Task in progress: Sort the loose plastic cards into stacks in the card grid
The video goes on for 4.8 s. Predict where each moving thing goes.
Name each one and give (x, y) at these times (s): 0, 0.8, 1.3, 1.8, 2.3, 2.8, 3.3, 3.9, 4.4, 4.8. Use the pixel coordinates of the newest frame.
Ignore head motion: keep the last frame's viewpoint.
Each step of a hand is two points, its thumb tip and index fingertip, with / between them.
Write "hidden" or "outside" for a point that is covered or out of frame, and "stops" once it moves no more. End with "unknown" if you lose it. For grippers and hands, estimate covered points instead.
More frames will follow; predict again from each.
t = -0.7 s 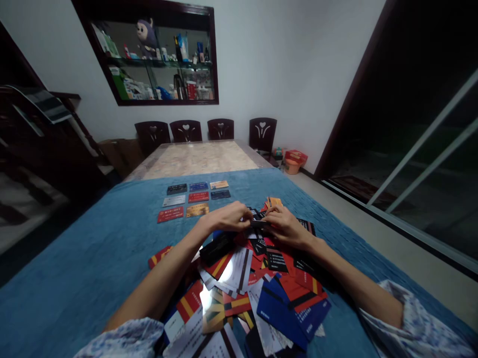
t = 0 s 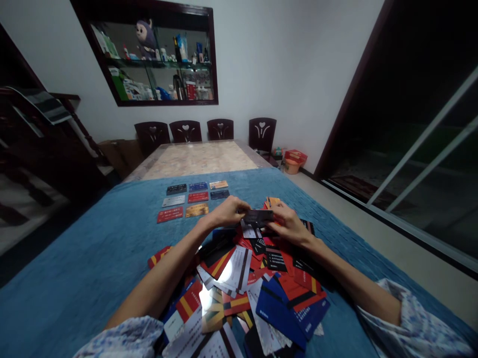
silver plastic card: (258, 216) (259, 207) (257, 215) (254, 219) (254, 220) (255, 218) (248, 216) (215, 212) (185, 209) (167, 204)
left hand: (243, 216)/(249, 219) (242, 209)/(252, 211) (248, 215)/(257, 212) (242, 217)/(252, 214) (241, 222)/(250, 212) (243, 226)/(249, 213) (239, 223)/(240, 215) (209, 222)/(211, 213) (183, 218)/(188, 208) (168, 214)/(173, 205)
right hand: (267, 220)/(265, 221) (271, 212)/(265, 208) (264, 216)/(258, 214) (263, 220)/(256, 214) (261, 228)/(256, 211) (260, 228)/(259, 211) (257, 223)/(255, 210) (229, 220)/(227, 206) (202, 216)/(202, 205) (188, 211)/(189, 203)

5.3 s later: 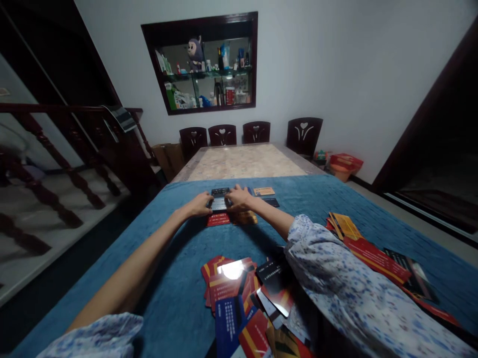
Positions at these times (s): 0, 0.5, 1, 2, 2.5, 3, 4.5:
orange plastic card: (347, 226) (347, 226) (347, 226) (347, 226) (347, 226) (347, 226) (333, 218)
left hand: (211, 211)/(213, 206) (209, 211)/(212, 208) (208, 210)/(211, 209) (211, 204)/(215, 197) (244, 202)/(248, 204) (290, 215)/(295, 219) (318, 222)/(319, 222)
right hand: (229, 210)/(227, 203) (228, 207)/(226, 203) (227, 208)/(227, 204) (240, 200)/(239, 196) (282, 198)/(281, 200) (336, 216)/(335, 218) (329, 225)/(335, 225)

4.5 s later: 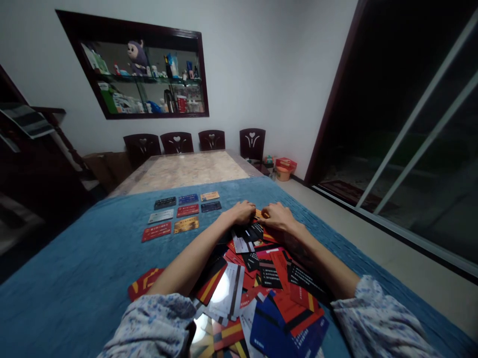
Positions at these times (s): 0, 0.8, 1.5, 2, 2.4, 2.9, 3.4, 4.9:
orange plastic card: (260, 214) (254, 216) (248, 213) (247, 213) (247, 211) (247, 208) (247, 208) (228, 197)
left hand: (252, 219)/(254, 219) (241, 217)/(247, 219) (234, 216)/(240, 216) (232, 217)/(245, 214) (232, 214)/(242, 210) (231, 209)/(240, 207) (234, 210)/(242, 200) (220, 206)/(221, 201)
right hand: (258, 220)/(264, 220) (255, 218)/(256, 219) (256, 212)/(254, 214) (257, 212)/(251, 207) (256, 214)/(250, 206) (258, 213)/(252, 200) (258, 211)/(253, 200) (238, 203)/(237, 199)

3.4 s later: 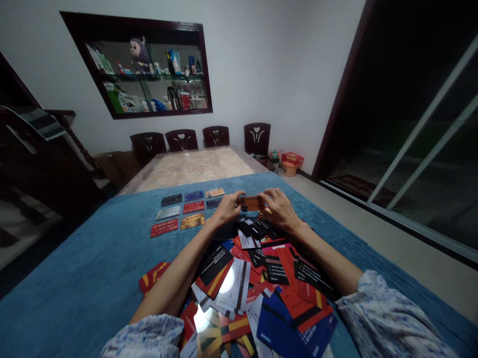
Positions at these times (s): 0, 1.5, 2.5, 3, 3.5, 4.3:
orange plastic card: (252, 204) (233, 193) (216, 190) stops
left hand: (239, 206)/(247, 196) (225, 202)/(226, 198) (208, 199)/(209, 197) stops
right hand: (263, 207)/(258, 196) (243, 199)/(242, 196) (225, 194)/(223, 193) (224, 195)/(222, 194) (224, 196)/(222, 194) (231, 195)/(225, 190)

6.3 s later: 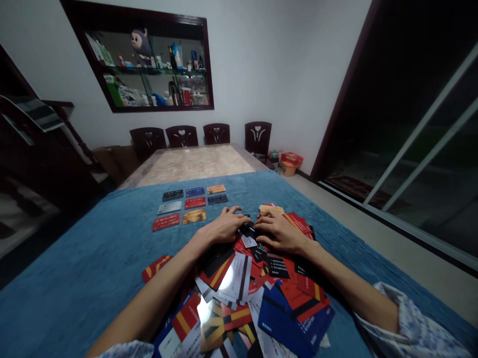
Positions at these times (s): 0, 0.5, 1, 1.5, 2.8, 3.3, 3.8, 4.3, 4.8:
black plastic card: (249, 229) (248, 229) (249, 222) (250, 220) (251, 218) (251, 218) (248, 215) (237, 206) (222, 196)
left hand: (234, 232)/(253, 225) (232, 231)/(251, 229) (233, 223)/(243, 225) (237, 218)/(246, 218) (236, 219)/(244, 211) (236, 225)/(246, 211) (236, 224)/(242, 211) (226, 216)/(231, 204) (214, 207)/(216, 198)
right hand: (256, 239)/(252, 232) (256, 232)/(252, 235) (260, 224)/(257, 226) (265, 220)/(256, 214) (263, 225)/(256, 209) (263, 224)/(258, 208) (260, 223)/(255, 207) (249, 214)/(242, 200) (234, 204)/(229, 194)

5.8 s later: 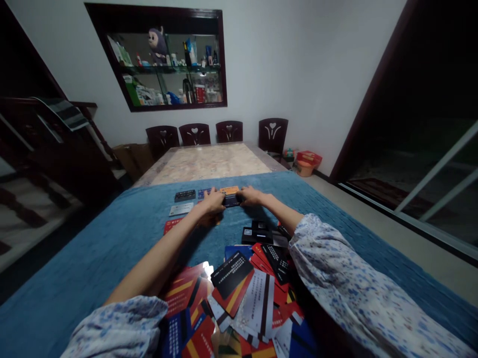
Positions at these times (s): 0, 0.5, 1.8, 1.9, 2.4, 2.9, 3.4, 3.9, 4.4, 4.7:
black plastic card: (232, 199) (233, 200) (243, 204) stops
left hand: (223, 208)/(226, 203) (222, 209)/(225, 204) (224, 208)/(233, 203) (225, 209)/(234, 204) (258, 212)/(267, 206) (294, 226)/(307, 222) (306, 233)/(327, 233) (305, 232)/(315, 237) (310, 241)/(305, 242) (308, 239)/(305, 241)
right hand: (242, 206)/(237, 199) (242, 206)/(237, 200) (288, 204)/(284, 204) (295, 206)/(291, 207) (319, 221)/(314, 222) (324, 239)/(329, 234) (323, 246)/(324, 235) (327, 244)/(326, 240) (325, 245)/(317, 236) (325, 249)/(317, 239)

